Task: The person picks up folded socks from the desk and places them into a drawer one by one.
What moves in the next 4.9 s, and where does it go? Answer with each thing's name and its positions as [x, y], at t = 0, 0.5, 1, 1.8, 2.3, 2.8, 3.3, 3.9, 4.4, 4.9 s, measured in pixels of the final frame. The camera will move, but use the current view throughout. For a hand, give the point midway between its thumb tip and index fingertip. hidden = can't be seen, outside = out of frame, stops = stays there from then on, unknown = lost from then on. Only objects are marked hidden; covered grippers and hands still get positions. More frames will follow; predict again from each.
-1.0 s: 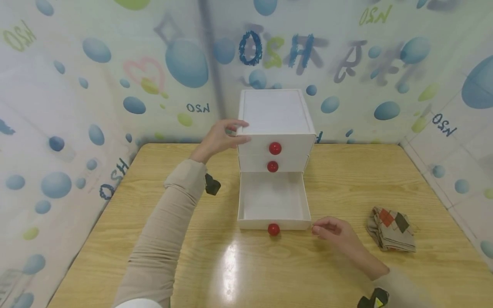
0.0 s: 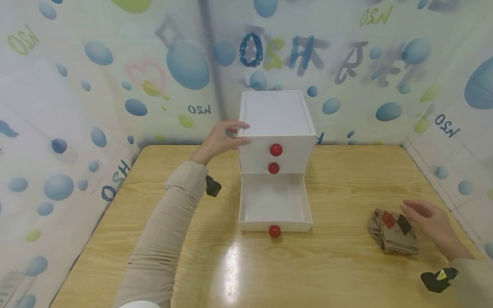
folded tan argyle socks: [394, 232] [394, 232] [394, 232] [394, 232] [394, 232] [393, 232] [394, 229] [395, 230] [392, 222] [374, 207]
right hand: [401, 205] [404, 212] [398, 214] [396, 217] [394, 215] [393, 215] [395, 211] [395, 211] [392, 204] [374, 189]

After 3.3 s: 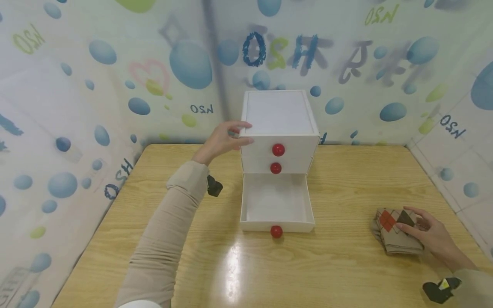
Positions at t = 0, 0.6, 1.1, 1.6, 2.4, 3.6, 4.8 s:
folded tan argyle socks: [398, 231] [398, 231] [395, 224] [377, 208] [333, 197] [289, 196] [271, 198]
right hand: [398, 213] [399, 212] [396, 205] [377, 190] [329, 180] [287, 179] [274, 183]

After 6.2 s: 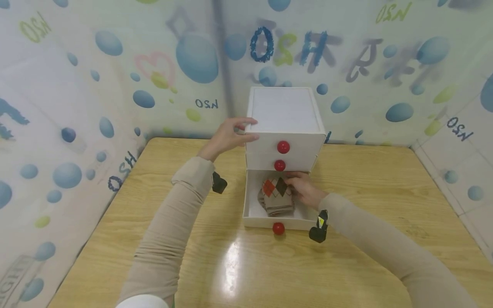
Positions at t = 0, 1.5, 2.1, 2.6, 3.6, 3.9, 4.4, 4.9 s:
right hand: [282, 178] [285, 205] [279, 236] [280, 241] [275, 233] [275, 231] [275, 222] [276, 213]

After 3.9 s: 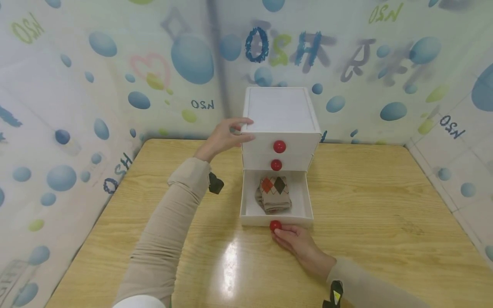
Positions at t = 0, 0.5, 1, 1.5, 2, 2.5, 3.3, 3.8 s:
white drawer with red knob: [276, 203] [277, 199] [276, 196] [276, 190] [275, 181] [275, 178] stops
right hand: [272, 230] [272, 221] [273, 213] [272, 201] [271, 190] [271, 185] stops

